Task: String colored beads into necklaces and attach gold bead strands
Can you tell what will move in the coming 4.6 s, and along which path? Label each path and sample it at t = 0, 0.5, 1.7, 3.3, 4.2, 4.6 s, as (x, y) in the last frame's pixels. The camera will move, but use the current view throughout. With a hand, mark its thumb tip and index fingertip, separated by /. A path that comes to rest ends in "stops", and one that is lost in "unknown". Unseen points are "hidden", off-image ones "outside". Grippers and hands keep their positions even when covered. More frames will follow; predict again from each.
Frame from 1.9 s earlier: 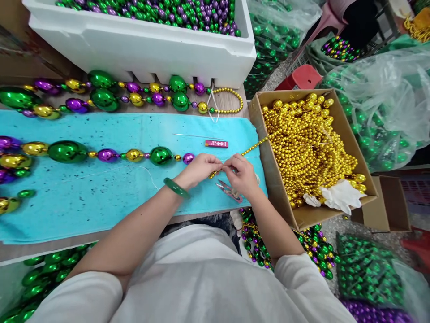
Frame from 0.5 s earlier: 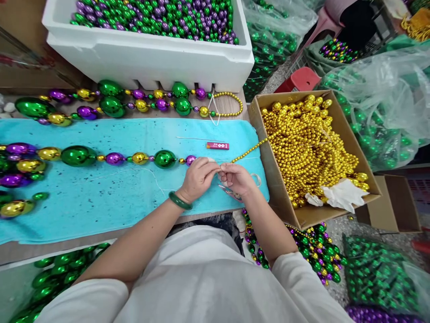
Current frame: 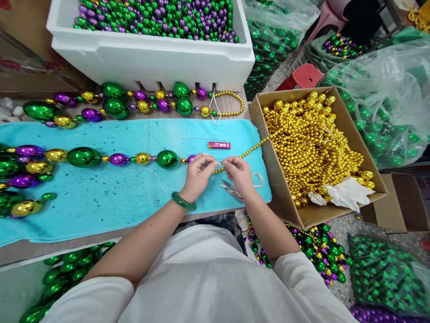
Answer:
long gold bead strand: (235, 161) (235, 161) (220, 173) (199, 176) (175, 178) (179, 177)
short gold bead strand: (263, 141) (263, 141) (265, 140) (267, 154) (291, 190) (250, 151)
left hand: (217, 162)/(217, 167) (219, 163)/(218, 164) (189, 180)/(187, 181) (142, 184)/(138, 179) (217, 185)/(208, 192) (217, 184)/(213, 190)
right hand: (223, 163)/(224, 166) (221, 165)/(218, 168) (252, 155)/(245, 154) (244, 174)/(239, 173) (258, 154)/(258, 158) (214, 185)/(204, 174)

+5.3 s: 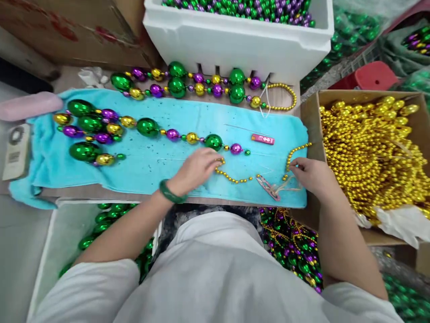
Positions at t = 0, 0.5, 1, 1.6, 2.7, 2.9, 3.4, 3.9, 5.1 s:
long gold bead strand: (227, 176) (223, 173) (219, 166) (217, 166) (220, 167) (219, 167) (213, 167) (212, 167) (209, 166)
left hand: (219, 164)/(223, 160) (188, 162)/(188, 160) (175, 162)/(175, 164) (173, 168)/(175, 162) (182, 169)/(185, 163) (194, 169)/(196, 166) (199, 170)/(201, 164) (203, 170)/(204, 164) (222, 170)/(222, 167)
right hand: (292, 168)/(291, 170) (263, 176)/(260, 177) (273, 171)/(274, 174) (263, 170)/(264, 171) stops

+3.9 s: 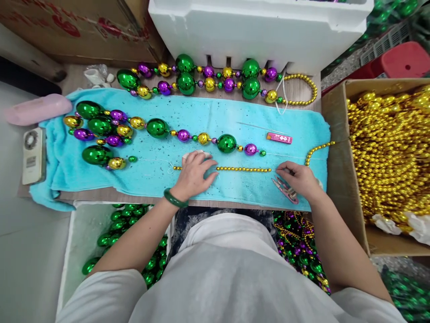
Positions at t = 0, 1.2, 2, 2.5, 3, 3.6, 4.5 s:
long gold bead strand: (224, 169) (221, 167) (205, 167) (209, 166) (215, 168) stops
left hand: (215, 173)/(216, 166) (235, 172)/(235, 168) (235, 173)/(236, 169) (241, 173)/(242, 170) (252, 172)/(253, 172) (264, 172)/(262, 171) (266, 170)/(271, 166)
right hand: (278, 171)/(278, 172) (278, 172)/(277, 173) (278, 171)/(276, 173) (278, 172)/(276, 172) (278, 172)/(275, 173) (278, 172)/(275, 173) (327, 168)/(312, 164)

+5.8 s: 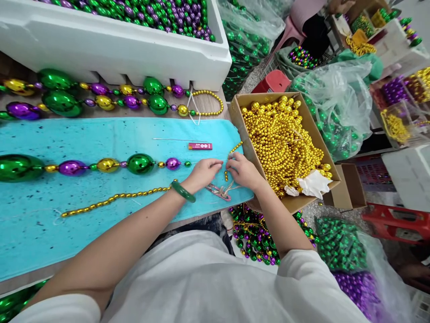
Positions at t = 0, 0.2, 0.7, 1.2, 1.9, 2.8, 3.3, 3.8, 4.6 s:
long gold bead strand: (128, 196) (127, 196) (104, 205) (100, 205) (125, 199) (133, 196) stops
short gold bead strand: (232, 153) (228, 165) (250, 156) (246, 162) stops
left hand: (222, 166)/(226, 165) (229, 168)/(230, 172) (195, 187)/(194, 192) (188, 188)/(188, 192) (202, 181)/(200, 184) (204, 178)/(201, 179) (203, 177)/(199, 174) (207, 178)/(205, 178) (205, 176)/(202, 180)
right hand: (228, 168)/(226, 170) (229, 165)/(227, 167) (262, 151)/(261, 151) (211, 182)/(204, 172) (209, 174)/(212, 179) (210, 176)/(208, 173) (203, 180)/(206, 179) (221, 168)/(221, 169) (218, 193)/(218, 194)

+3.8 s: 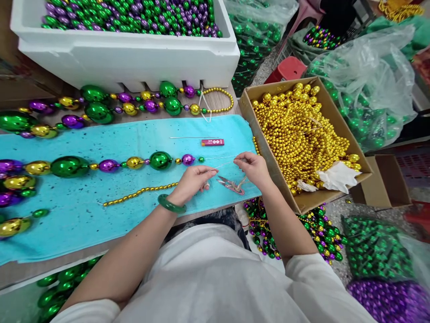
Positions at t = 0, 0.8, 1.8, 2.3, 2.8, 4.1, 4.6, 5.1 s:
long gold bead strand: (156, 188) (158, 188) (155, 189) (154, 190) (155, 189) (155, 189) (155, 188) (124, 202)
thread snips with cord loop: (231, 186) (228, 183) (254, 173) (300, 186) (220, 182) (221, 176) (230, 169) (209, 162)
left hand: (220, 172)/(219, 172) (218, 169)/(215, 174) (206, 164)/(202, 168) (204, 163)/(200, 167) (209, 168)/(207, 171) (210, 169)/(214, 174) (202, 171)/(205, 174) (190, 181)/(195, 186)
right hand: (233, 162)/(234, 163) (232, 187)/(232, 188) (259, 179)/(251, 170) (296, 190)/(283, 180) (220, 178)/(211, 186) (220, 173)/(215, 179) (227, 173)/(227, 169) (209, 160)/(206, 158)

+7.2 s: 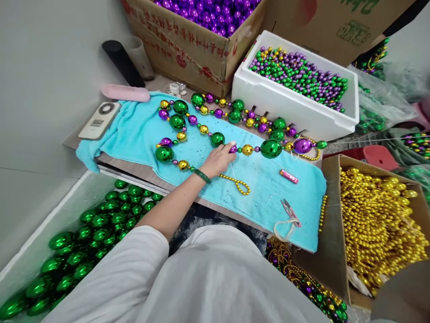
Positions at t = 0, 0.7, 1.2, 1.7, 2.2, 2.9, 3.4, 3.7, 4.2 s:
long gold bead strand: hidden (218, 173) (247, 172) (259, 174) (252, 178) (217, 176) (266, 168) (262, 169) (254, 171)
left hand: (232, 159)/(234, 162) (245, 172)/(247, 176) (276, 154)/(269, 159) (299, 154)/(289, 160) (280, 156)/(278, 162) (278, 159)/(281, 159) (199, 168)/(202, 159) (197, 164)/(200, 161) (207, 156)/(209, 151)

